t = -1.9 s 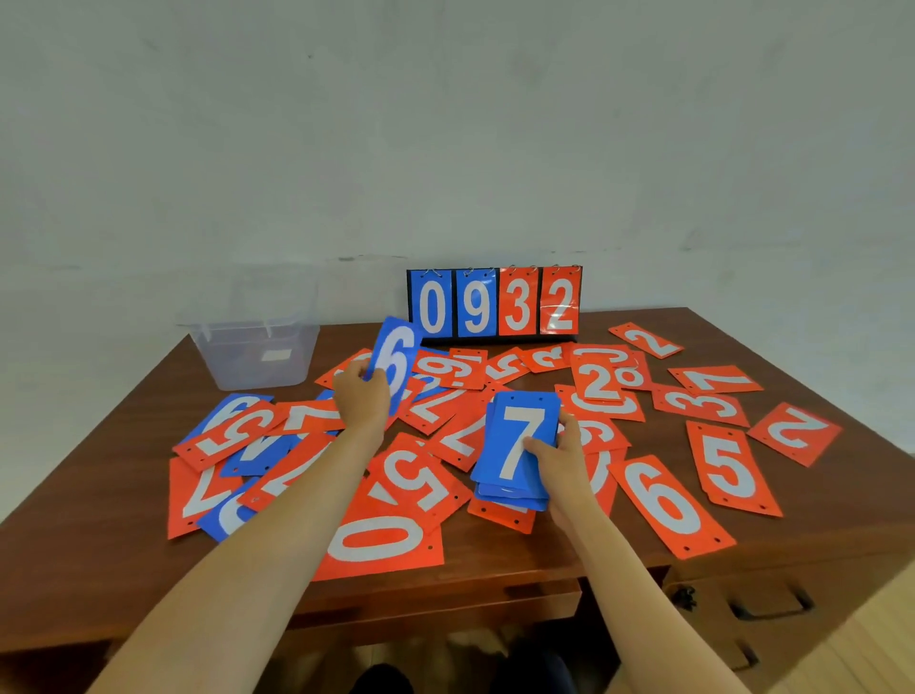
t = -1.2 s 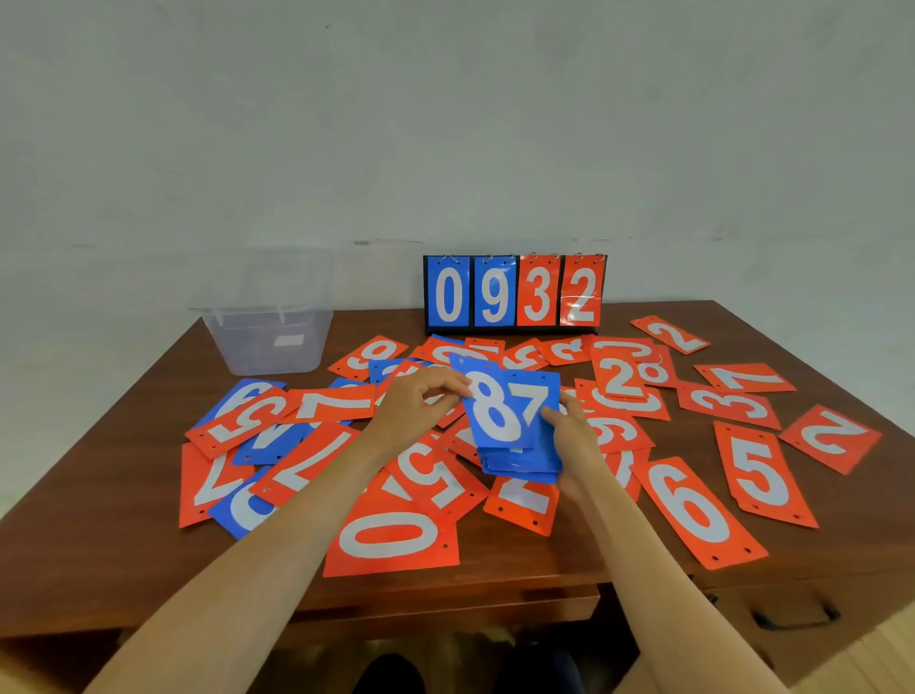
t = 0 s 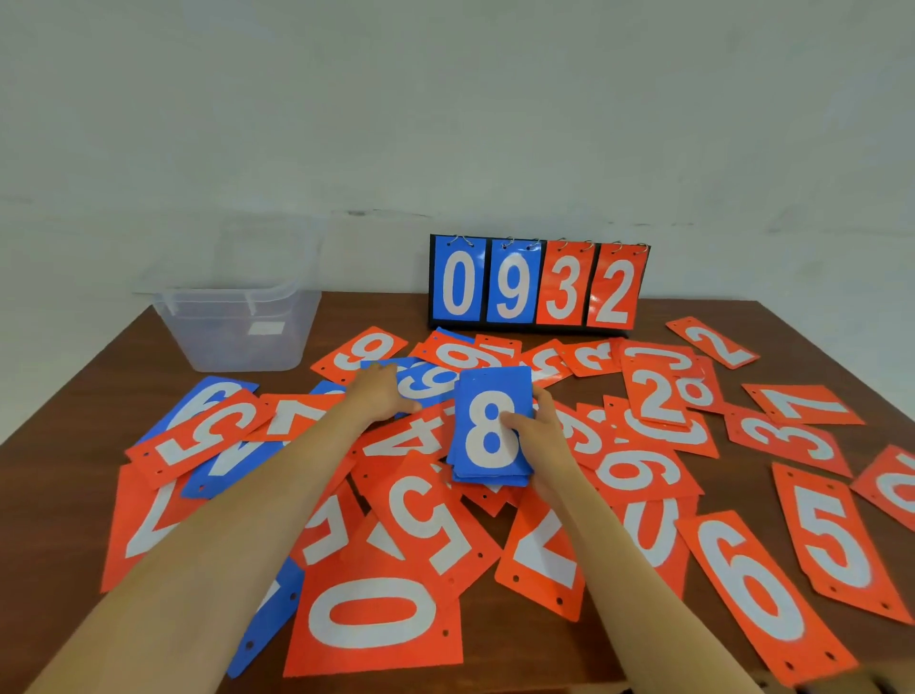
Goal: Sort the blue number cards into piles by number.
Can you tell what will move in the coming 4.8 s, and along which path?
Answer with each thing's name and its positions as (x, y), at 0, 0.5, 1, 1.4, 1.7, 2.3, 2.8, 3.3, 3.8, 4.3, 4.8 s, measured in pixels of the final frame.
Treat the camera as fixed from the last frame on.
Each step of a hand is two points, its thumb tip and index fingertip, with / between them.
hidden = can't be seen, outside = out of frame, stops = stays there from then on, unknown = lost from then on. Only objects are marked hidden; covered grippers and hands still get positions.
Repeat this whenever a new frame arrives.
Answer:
stack of blue number cards: (490, 425) (499, 436) (518, 475) (541, 477) (509, 469) (493, 437) (492, 443) (511, 464) (508, 476) (524, 399) (515, 396)
blue 6 card: (416, 381) (393, 357) (475, 422) (476, 519) (482, 485) hidden hidden hidden hidden hidden hidden
blue 3 card: (438, 379) (438, 379) (438, 379) (438, 379) (438, 379) (413, 375) (412, 368) (439, 403) (503, 471) hidden hidden
blue 3 card: (453, 336) (453, 336) (453, 336) (453, 336) (453, 336) (453, 336) (453, 336) (453, 336) (453, 336) (453, 336) (459, 361)
left hand: (423, 406)/(395, 367) (371, 356)/(375, 343) (432, 399)/(420, 374) (514, 427)/(510, 388) (517, 407)/(517, 378) (408, 380)/(355, 361) (372, 357)/(367, 344) (399, 340)/(420, 323) (501, 400)/(499, 384) (453, 375)/(452, 355) (449, 362)/(453, 344)
right hand: (498, 411)/(517, 388) (507, 422)/(526, 397) (531, 439)/(548, 410) (533, 449)/(534, 421) (494, 444)/(508, 414) (501, 417)/(515, 395) (500, 426)/(514, 402) (519, 438)/(534, 405) (516, 439)/(528, 418) (539, 383)/(549, 367) (530, 379)/(539, 364)

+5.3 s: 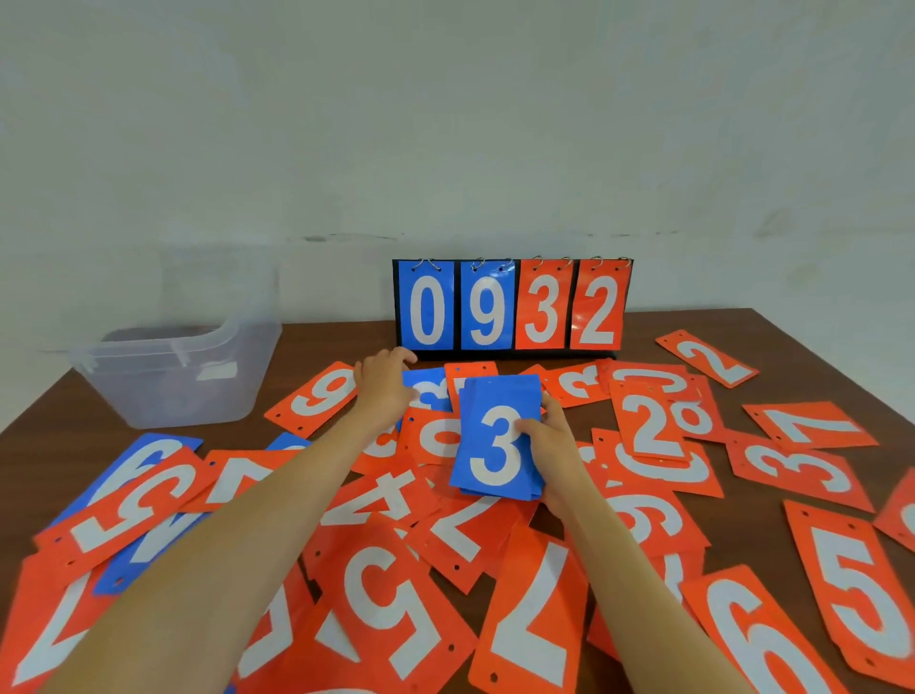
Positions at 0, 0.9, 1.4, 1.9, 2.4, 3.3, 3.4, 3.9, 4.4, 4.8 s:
stack of blue number cards: (497, 438) (466, 581) (398, 583) (403, 531) (409, 512) (427, 525) (428, 531) (451, 592) (387, 622) (360, 639)
blue 3 card: (426, 389) (338, 680) hidden hidden hidden hidden hidden hidden hidden hidden
blue 6/7 card: (289, 442) (289, 442) (289, 442) (289, 442) (294, 460) (284, 400) (301, 392) (402, 556) hidden hidden
red 7 card: (239, 478) (239, 478) (239, 478) (248, 498) (192, 637) stops
left hand: (417, 388)/(410, 356) (369, 474)/(376, 456) (282, 528)/(283, 492) (292, 514)/(291, 475) (294, 490)/(264, 449) (237, 388)/(242, 372) (235, 387)/(253, 373) (333, 610)/(342, 586) outside/(175, 673) outside
right hand: (513, 416)/(523, 397) (472, 549)/(477, 501) (397, 576)/(428, 512) (407, 515)/(432, 470) (413, 497)/(437, 456) (434, 508)/(456, 465) (433, 514)/(455, 468) (464, 544)/(466, 500) (395, 612)/(434, 548) (366, 629)/(407, 558)

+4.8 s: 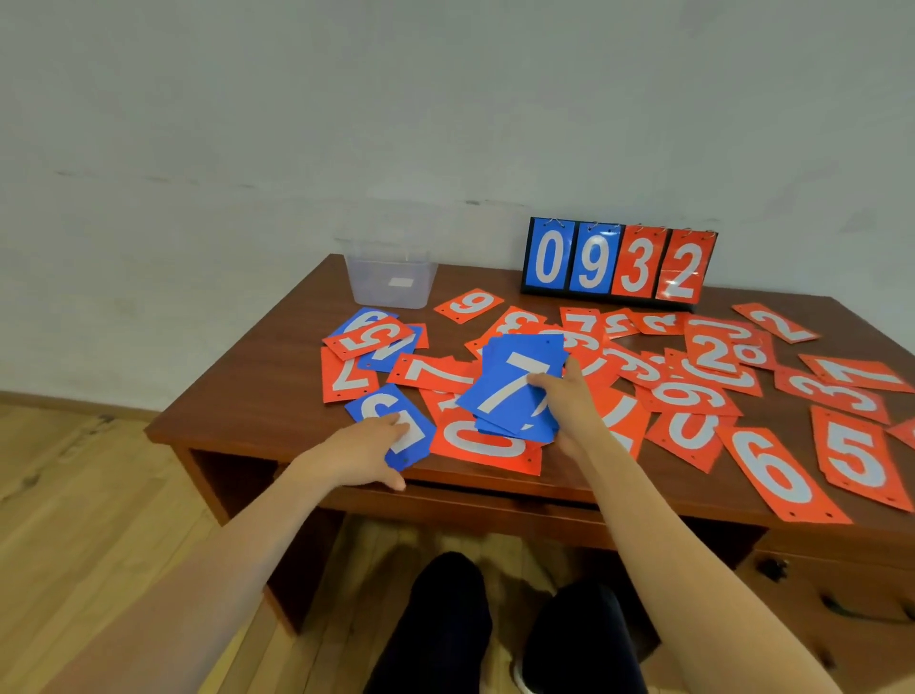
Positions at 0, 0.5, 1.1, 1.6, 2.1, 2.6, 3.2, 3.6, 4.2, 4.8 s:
stack of blue number cards: (516, 386) (501, 393) (487, 366) (466, 364) (473, 359) (483, 359) (531, 365) (518, 366) (499, 365) (511, 365)
blue 5/6 card: (392, 425) (385, 372) (479, 361) hidden hidden hidden hidden hidden hidden hidden
blue 8/9 card: (365, 322) (365, 322) (365, 322) (365, 322) (375, 325) (391, 288) (512, 337) (517, 373) hidden hidden
blue 3/4 card: (392, 348) (392, 348) (392, 348) (392, 348) (392, 348) (392, 348) (392, 348) (392, 348) (401, 337) (413, 288)
red 5/6 card: (367, 336) (367, 336) (367, 336) (397, 330) (427, 338) (427, 338) (427, 338) (427, 338) (427, 338) (412, 319)
left hand: (408, 475)/(411, 420) (380, 341)/(370, 320) (473, 325)/(466, 320) (409, 351)/(409, 345) (380, 345)/(346, 317) (366, 288)/(365, 287) (465, 325)/(475, 317) (489, 354)/(500, 345) (404, 363)/(373, 334) (373, 286)/(378, 288)
right hand: (525, 372)/(543, 356) (509, 378)/(530, 357) (486, 343)/(497, 335) (473, 346)/(486, 337) (477, 339)/(492, 331) (487, 340)/(501, 331) (541, 342)/(544, 335) (515, 348)/(522, 337) (497, 351)/(510, 335) (508, 351)/(524, 334)

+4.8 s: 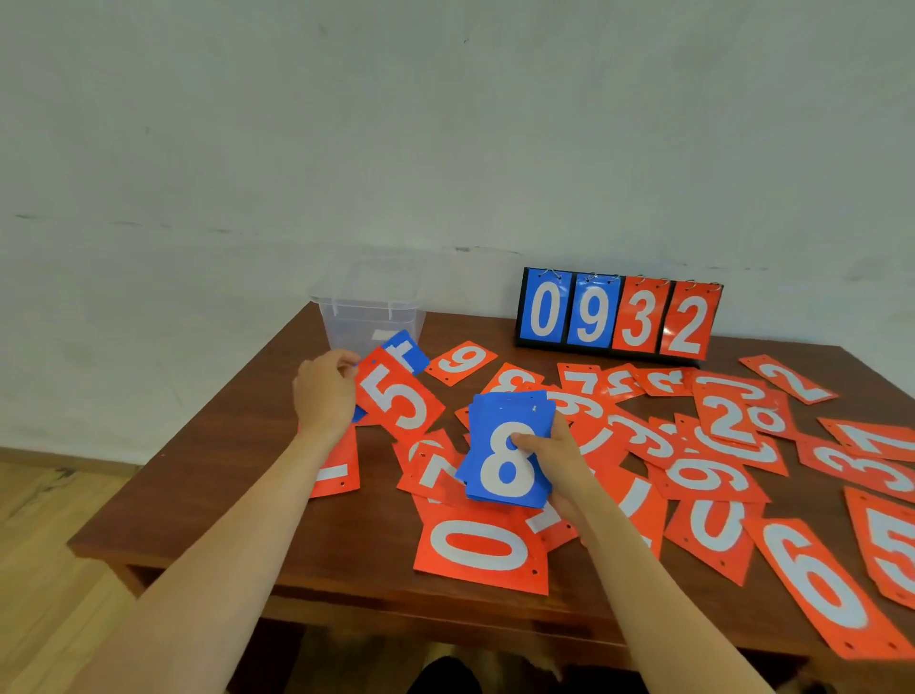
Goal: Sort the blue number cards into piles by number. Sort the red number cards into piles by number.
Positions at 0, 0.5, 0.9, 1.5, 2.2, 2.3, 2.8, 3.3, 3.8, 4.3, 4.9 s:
stack of blue number cards: (508, 449) (564, 464) (578, 472) (603, 480) (599, 471) (594, 485) (610, 544) (607, 547) (606, 546) (580, 420) (530, 345)
blue 3/4 card: (395, 362) (452, 395) (521, 442) (564, 458) hidden hidden hidden hidden hidden hidden hidden
red 5/6 card: (395, 393) (403, 437) stops
left hand: (350, 358)/(356, 358) (425, 385)/(442, 384) (507, 406)/(513, 390) (558, 418)/(556, 396) (560, 477)/(564, 457) (550, 482)/(563, 460) (584, 517)/(570, 486) (557, 489)/(573, 492) (571, 537)/(551, 500) (556, 432)/(518, 406) (468, 358)/(466, 358)
right hand: (505, 435)/(521, 411) (562, 448)/(582, 421) (579, 450)/(588, 423) (612, 441)/(615, 423) (614, 468)/(672, 431) (615, 483)/(671, 438) (673, 498)/(668, 527) (687, 512)/(660, 516) (667, 516)/(666, 523) (636, 401)/(641, 397) (540, 350)/(548, 326)

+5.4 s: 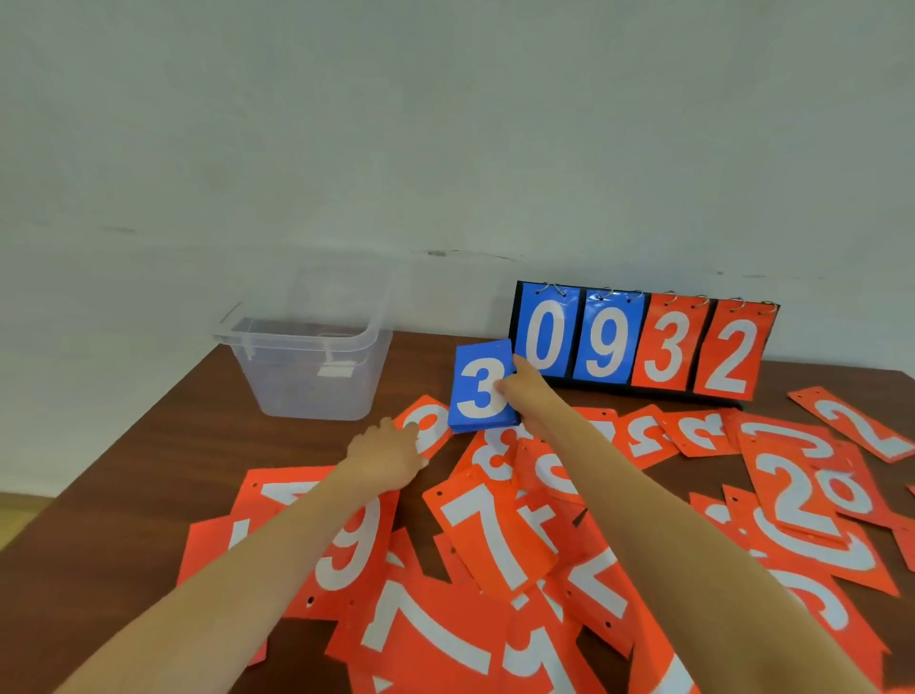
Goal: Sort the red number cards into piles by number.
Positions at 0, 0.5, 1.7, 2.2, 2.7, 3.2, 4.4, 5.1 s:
stack of blue number cards: (483, 385) (451, 390) stops
red 9 card: (422, 425) (405, 441) (710, 660) outside outside outside outside hidden
red 6/7 card: (661, 661) (661, 661) (661, 661) (681, 674) outside outside outside hidden
left hand: (424, 452)/(410, 422) (411, 463)/(370, 427) (662, 663)/(642, 650) outside outside outside outside outside
right hand: (499, 381)/(496, 365) (469, 386)/(477, 360) (715, 642)/(739, 576) outside outside outside outside outside

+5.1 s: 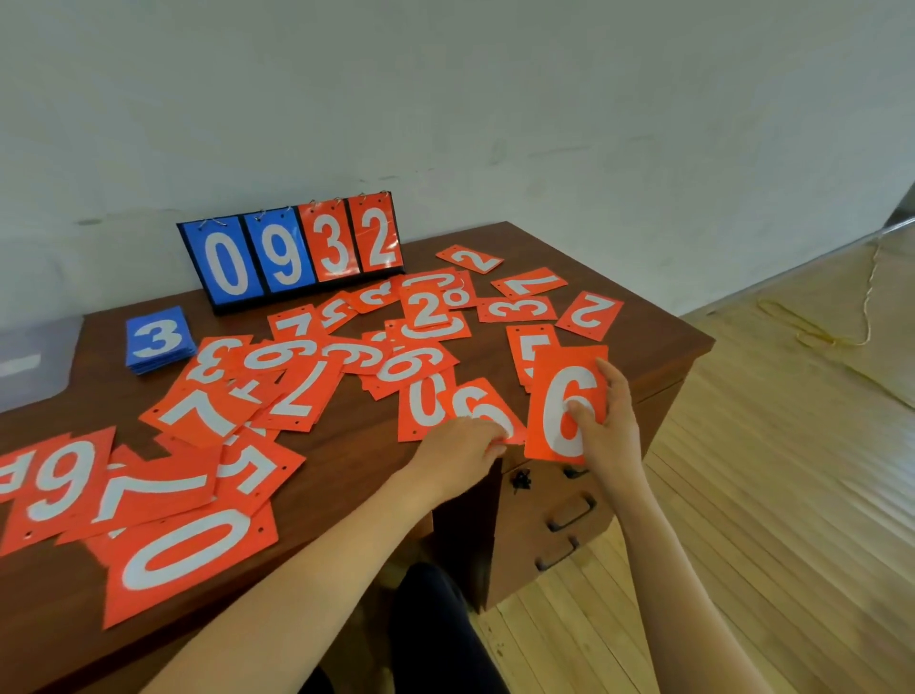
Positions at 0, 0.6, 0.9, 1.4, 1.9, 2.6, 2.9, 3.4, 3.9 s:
stack of red number cards: (566, 405) (528, 410) (520, 412) (509, 425) (514, 419) (589, 418) (595, 422) (549, 422) (526, 424)
red 0 card: (426, 402) (431, 402) (433, 402) (427, 437) (459, 424) hidden hidden hidden hidden
red 4/5 card: (533, 348) (533, 348) (533, 348) (533, 348) (533, 348) (540, 349) (532, 358) (473, 379) (459, 343)
left hand: (504, 434)/(508, 422) (477, 363)/(462, 361) (458, 419)/(436, 378) (429, 456)/(431, 446) (438, 353)/(442, 344) (543, 373)/(542, 347) (543, 388)/(536, 365) (477, 405)/(470, 398) (428, 362)/(412, 341)
right hand: (573, 390)/(597, 358) (514, 387)/(523, 363) (531, 390)/(560, 354) (531, 405)/(536, 390) (519, 393)/(513, 377) (602, 397)/(631, 362) (613, 402)/(635, 372) (563, 398)/(589, 364) (540, 399)/(568, 367)

